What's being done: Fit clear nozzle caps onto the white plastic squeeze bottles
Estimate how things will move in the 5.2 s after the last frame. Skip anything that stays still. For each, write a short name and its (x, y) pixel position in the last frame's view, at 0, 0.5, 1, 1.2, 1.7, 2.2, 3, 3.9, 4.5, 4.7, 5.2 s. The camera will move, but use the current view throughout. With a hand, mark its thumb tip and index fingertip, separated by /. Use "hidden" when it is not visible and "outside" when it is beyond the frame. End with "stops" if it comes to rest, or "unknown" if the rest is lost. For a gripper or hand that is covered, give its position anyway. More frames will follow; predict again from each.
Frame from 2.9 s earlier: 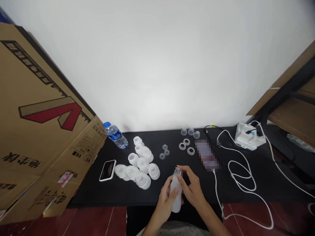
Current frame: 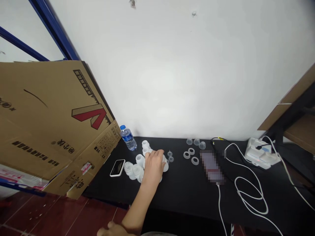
clear pointed nozzle: (171, 159) (171, 159) (171, 159) (171, 159) (170, 159) (181, 168) (177, 173) (178, 176) (180, 177) stops
translucent screw ring: (195, 161) (195, 161) (195, 161) (195, 161) (195, 161) (194, 161) (185, 171) (179, 177) (181, 177) (182, 178) (183, 179)
left hand: (161, 161)/(165, 155) (158, 161)/(162, 156) (159, 160)/(163, 156) (161, 158)/(164, 154) (168, 187)/(170, 191) (175, 187)/(178, 188) (178, 174)/(177, 172) (178, 180)/(179, 172) (181, 181)/(181, 173) (182, 183)/(184, 175) (184, 183)/(181, 176)

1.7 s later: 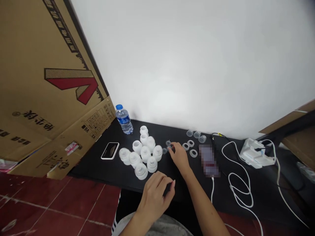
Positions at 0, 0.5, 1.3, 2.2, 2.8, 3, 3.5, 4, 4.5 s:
clear pointed nozzle: (169, 149) (180, 159) (176, 164) (176, 167) (179, 168) (180, 169) (180, 169) (182, 171) (183, 171)
translucent screw ring: (193, 153) (193, 153) (182, 162) (176, 167) (179, 168) (180, 169) (180, 170) (182, 171) (183, 172)
left hand: (170, 181)/(173, 186) (174, 179)/(177, 181) (176, 166)/(176, 163) (175, 171)/(179, 164) (178, 172)/(180, 165) (179, 174)/(183, 168) (182, 174)/(180, 167) (182, 176)/(182, 168) (184, 177)/(186, 167)
right hand: (171, 147)/(170, 146) (187, 156)/(187, 153) (184, 165)/(185, 164) (181, 167)/(179, 164) (183, 167)/(182, 169) (186, 167)/(185, 169) (186, 167)/(185, 169) stops

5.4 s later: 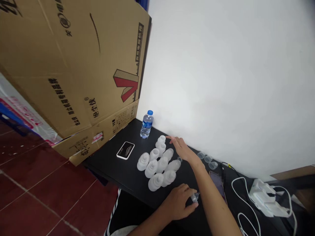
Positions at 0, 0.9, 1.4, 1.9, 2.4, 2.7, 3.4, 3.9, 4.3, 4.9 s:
white plastic squeeze bottle: (161, 140) (206, 186) (192, 190) (189, 192) (195, 195) (196, 193) (196, 195) stops
clear pointed nozzle: (195, 197) (191, 188) (188, 183) (185, 181) (187, 181) (187, 180) (185, 180) (185, 179) (185, 178) (186, 181)
translucent screw ring: (195, 197) (191, 188) (190, 184) stops
left hand: (196, 207)/(198, 194) (193, 192)/(189, 186) (190, 187)/(185, 181) (188, 181)/(186, 181) (190, 183)/(188, 181) (190, 183)/(188, 183) (188, 181)/(186, 184) (187, 180)/(185, 184) (188, 181)/(187, 182) (190, 185)/(189, 180)
right hand: (171, 137)/(165, 139) (209, 183)/(214, 181) (193, 193)/(202, 180) (191, 197)/(195, 183) (196, 198)/(204, 192) (201, 196)/(200, 190) (198, 197)/(200, 193) (195, 198)/(200, 195) (194, 197)/(200, 192) (200, 198)/(198, 196)

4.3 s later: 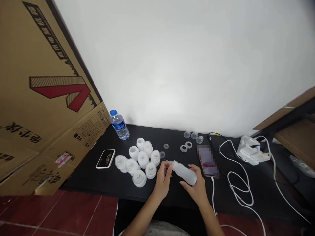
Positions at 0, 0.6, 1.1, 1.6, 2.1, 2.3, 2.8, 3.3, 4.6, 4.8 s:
white plastic squeeze bottle: (186, 174) (185, 175) (185, 175) (188, 175) (189, 175) (188, 174) (188, 176) (175, 174) (173, 170) (173, 170)
clear pointed nozzle: (169, 163) (170, 165) (169, 167) (173, 169) (174, 171) (172, 170) (173, 175) (181, 160) (177, 158) (178, 158)
translucent screw ring: (175, 166) (174, 168) (173, 169) (177, 171) (178, 172) (176, 172) (178, 176) (179, 165) (176, 162) (176, 163)
left hand: (171, 165)/(173, 166) (173, 169)/(174, 164) (173, 168)/(174, 164) (178, 174)/(179, 168) (180, 175)/(179, 169) (179, 173)/(177, 171) (180, 179)/(179, 174) (179, 177)/(177, 170) (178, 173)/(173, 169) (177, 172)/(174, 168)
right hand: (182, 177)/(188, 169) (186, 176)/(186, 174) (187, 175)/(188, 171) (195, 173)/(190, 173) (199, 170)/(191, 172) (197, 172)/(191, 171) (197, 168)/(189, 173) unknown

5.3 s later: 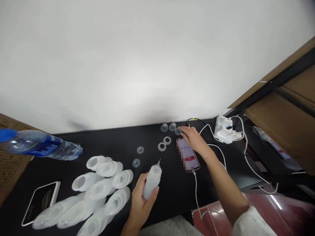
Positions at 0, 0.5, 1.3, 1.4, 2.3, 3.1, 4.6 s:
white plastic squeeze bottle: (152, 182) (148, 183) (151, 185) (152, 185) (160, 185) (152, 185) (131, 192)
clear dome cap: (178, 131) (179, 132) (161, 167) (162, 167) (171, 169) (152, 182) (129, 195)
clear pointed nozzle: (158, 163) (156, 164) (159, 175) (160, 175) (172, 173) (151, 186) (129, 195)
translucent screw ring: (156, 170) (153, 172) (156, 178) (158, 178) (168, 176) (151, 186) (130, 194)
left hand: (156, 184)/(154, 177) (153, 184)/(151, 170) (155, 186)/(153, 171) (155, 186)/(153, 172) (160, 189)/(158, 175) (156, 222)/(159, 230) (159, 215)/(158, 224)
right hand: (182, 133)/(177, 127) (180, 131)/(180, 128) (149, 184)/(164, 158) (152, 180)/(164, 159) (168, 172)/(167, 161) (148, 186)/(151, 173) (104, 159)/(104, 158)

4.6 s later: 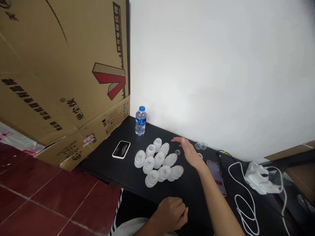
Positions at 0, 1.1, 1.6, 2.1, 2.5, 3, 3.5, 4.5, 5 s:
white plastic squeeze bottle: (157, 144) (191, 189) (184, 186) (187, 173) (180, 166) stops
clear pointed nozzle: (178, 152) (178, 152) (178, 152) (178, 152) (178, 152) (178, 151) (187, 166) (189, 171) (188, 171)
translucent screw ring: (194, 159) (194, 159) (194, 159) (194, 159) (194, 159) (194, 159) (194, 159) (188, 171) (188, 170)
left hand: (185, 209)/(184, 216) (182, 201)/(184, 196) (182, 195)/(181, 182) (181, 198)/(183, 199) (180, 199)/(184, 202) (180, 199)/(183, 204) (181, 201)/(186, 202) (187, 198)/(191, 191) (186, 196)/(189, 186)
right hand: (181, 139)/(173, 141) (198, 185)/(200, 178) (189, 186)/(189, 175) (185, 178)/(188, 167) (182, 176)/(183, 162) (185, 161)/(177, 149) (191, 170)/(186, 162) (190, 175)/(188, 172) (192, 171)/(189, 171)

